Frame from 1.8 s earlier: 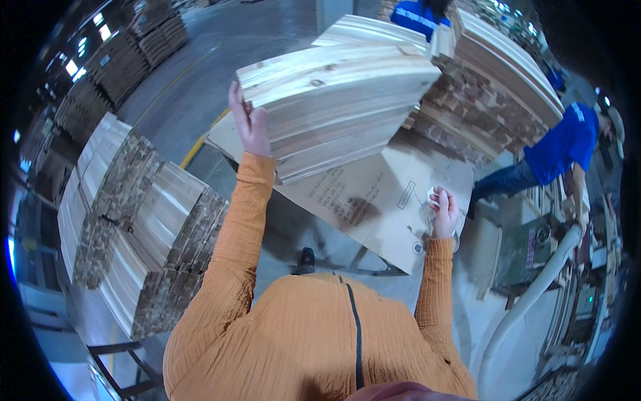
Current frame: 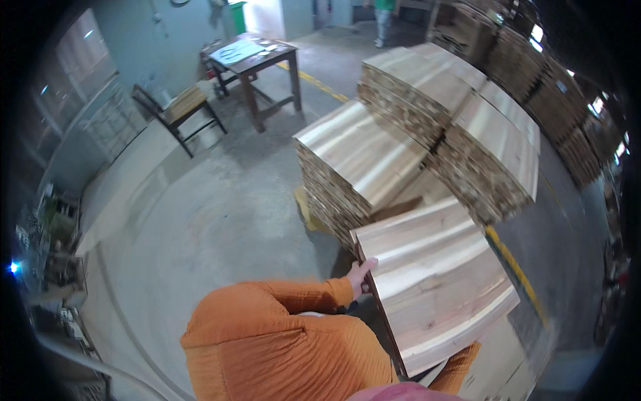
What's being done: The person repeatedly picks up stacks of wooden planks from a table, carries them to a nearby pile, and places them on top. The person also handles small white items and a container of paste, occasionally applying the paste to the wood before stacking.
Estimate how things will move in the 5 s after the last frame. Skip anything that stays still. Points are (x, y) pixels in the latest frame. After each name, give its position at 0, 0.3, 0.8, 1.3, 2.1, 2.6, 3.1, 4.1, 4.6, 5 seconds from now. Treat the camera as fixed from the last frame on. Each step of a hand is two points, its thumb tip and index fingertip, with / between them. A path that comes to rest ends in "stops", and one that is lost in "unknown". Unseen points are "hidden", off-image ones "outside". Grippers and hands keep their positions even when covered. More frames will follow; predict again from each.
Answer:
stack of wooden panels: (436, 286) (430, 258) (431, 237) (438, 222) (443, 216) (447, 217) (449, 217) (468, 272) stops
left hand: (377, 257)/(372, 261) (378, 258)/(365, 263) (395, 246)/(379, 255) (406, 227)/(398, 234) (403, 223)/(400, 238) (403, 228)/(394, 237) (402, 224)/(393, 233) (425, 333)/(420, 331) outside outside

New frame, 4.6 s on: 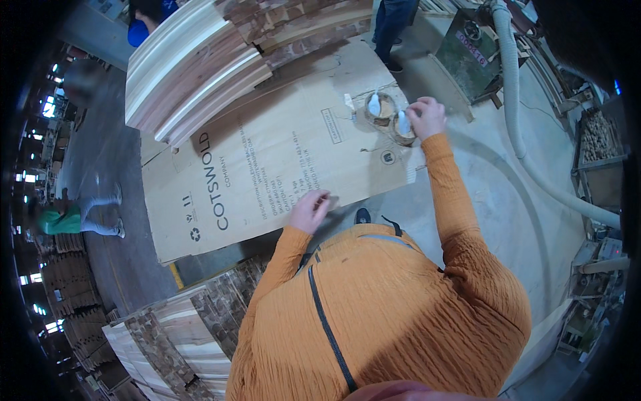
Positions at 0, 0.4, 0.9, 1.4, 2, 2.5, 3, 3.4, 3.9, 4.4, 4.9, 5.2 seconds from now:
small white glue bottle: (403, 124) (400, 126) (452, 154) (401, 184) (397, 193) (396, 192) (414, 219) (421, 211) (418, 195) (422, 190) (406, 184) (399, 185)
left hand: (327, 201)/(326, 193) (379, 203)/(382, 186) (391, 191)/(398, 168) (377, 170)/(387, 152) (375, 194)/(394, 170) (371, 194)/(388, 172) (372, 190)/(388, 173) (373, 185)/(394, 161) (373, 188)/(392, 167) (382, 190)/(390, 172) (384, 164)/(383, 159) (376, 164)/(376, 161)
right hand: (407, 110)/(410, 108) (395, 114)/(400, 112) (457, 141)/(451, 138) (395, 176)/(390, 179) (391, 177)/(386, 175) (389, 179)/(385, 179) (409, 205)/(404, 210) (414, 196)/(411, 198) (412, 180)/(407, 182) (413, 175)/(411, 175) (393, 170)/(394, 167) (386, 172)/(385, 171)

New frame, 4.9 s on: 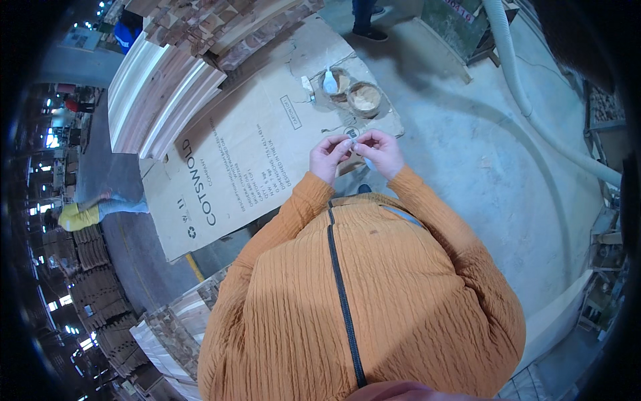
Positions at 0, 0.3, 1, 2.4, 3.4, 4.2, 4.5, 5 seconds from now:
small white glue bottle: (368, 161) (360, 163) (359, 163) (360, 164) (388, 124) (390, 128) (379, 129) (379, 129)
left hand: (346, 142)/(346, 137) (338, 144)/(339, 140) (337, 142)/(339, 140) (340, 147)/(340, 144) (200, 214)/(204, 214) (181, 228)/(180, 230) (150, 175)/(147, 177) (133, 154)/(133, 148)
right hand: (355, 148)/(356, 144) (348, 151)/(348, 149) (348, 149)/(347, 148) (347, 151)/(347, 150) (377, 116)/(376, 113) (404, 107)/(399, 107) (365, 85)/(359, 85) (197, 123)/(206, 93)

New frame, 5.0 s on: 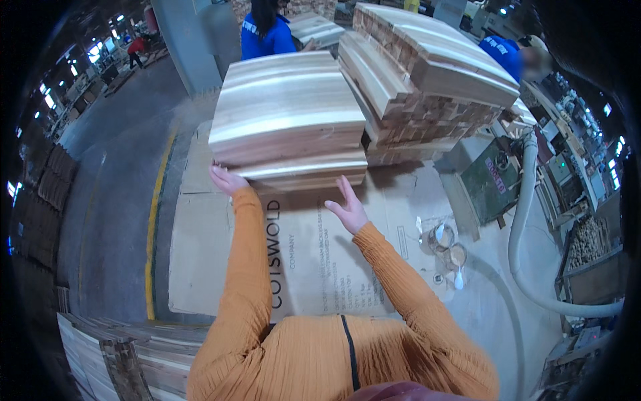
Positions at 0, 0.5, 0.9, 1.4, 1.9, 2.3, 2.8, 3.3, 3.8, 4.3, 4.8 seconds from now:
stack of wooden panels: (285, 108) (274, 102) (280, 123) (295, 138) (329, 259) (392, 333) (391, 335) (341, 288) (327, 241) (330, 233) (303, 227)
left hand: (213, 167)/(213, 159) (200, 119)/(202, 119) (205, 162)/(205, 157) (214, 156)/(229, 156) (234, 330)/(240, 303) (304, 395)/(306, 374) outside/(280, 376) outside/(234, 376) (219, 387)/(197, 339) (204, 358)/(178, 307) (176, 322)/(143, 268)
right hand: (327, 203)/(342, 177) (322, 128)/(339, 114) (356, 141)/(356, 137) (384, 143)/(375, 153) (435, 241)/(424, 246) (466, 287)/(464, 296) (469, 278)/(466, 281) (431, 144)/(415, 158) (387, 120)/(396, 133) (396, 127)/(394, 137) (483, 260)/(480, 259)

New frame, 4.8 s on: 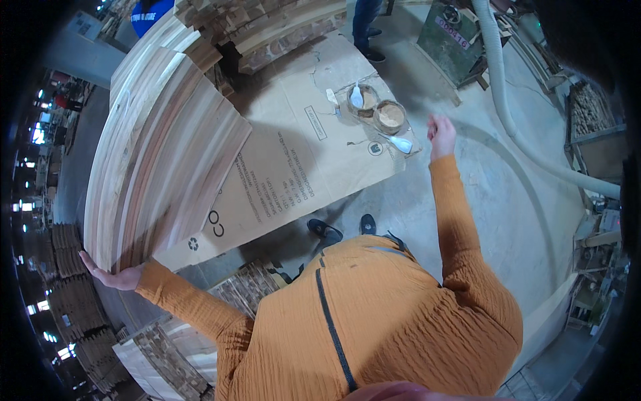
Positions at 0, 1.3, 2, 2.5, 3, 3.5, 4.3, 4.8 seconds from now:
stack of wooden panels: (160, 160) (137, 197) (129, 219) (128, 210) (127, 213) (127, 214) (128, 209) (129, 206)
left hand: (94, 270)/(80, 248) (115, 259)/(91, 243) (123, 264)/(98, 251) (119, 260)/(96, 246) (117, 263)/(95, 246) stops
right hand: (432, 113)/(429, 114) (379, 66)/(384, 61) (146, 93)/(150, 89) (148, 86)/(154, 77) (131, 148)/(125, 144) (141, 163)/(124, 145) (152, 115)/(144, 89) unknown

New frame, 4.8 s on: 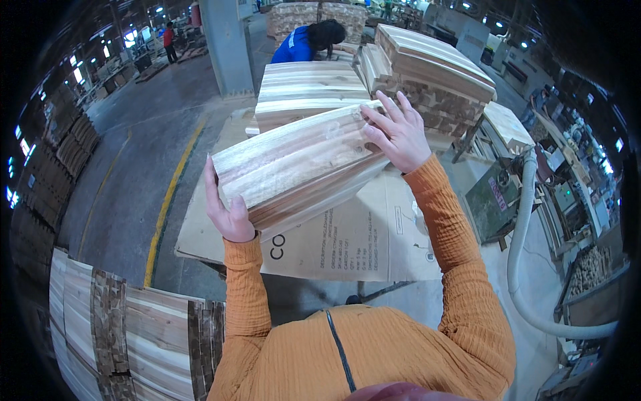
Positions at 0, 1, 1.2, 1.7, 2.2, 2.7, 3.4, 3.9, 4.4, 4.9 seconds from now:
stack of wooden panels: (302, 165) (301, 167) (302, 168) (302, 168) (302, 166) (302, 167) (307, 159) (307, 161) (302, 164) (292, 181)
small white glue bottle: (450, 262) (450, 262) (450, 262) (450, 262) (450, 262) (450, 262) (450, 262) (447, 260) (410, 237) (410, 237)
left hand: (235, 192)/(211, 157) (235, 192)/(209, 157) (235, 192)/(209, 157) (234, 193)/(211, 157) (232, 187)/(211, 153) (232, 188)/(209, 154) (203, 157)/(200, 134) (200, 160)/(197, 138) (211, 158)/(202, 136) (199, 162)/(195, 137)

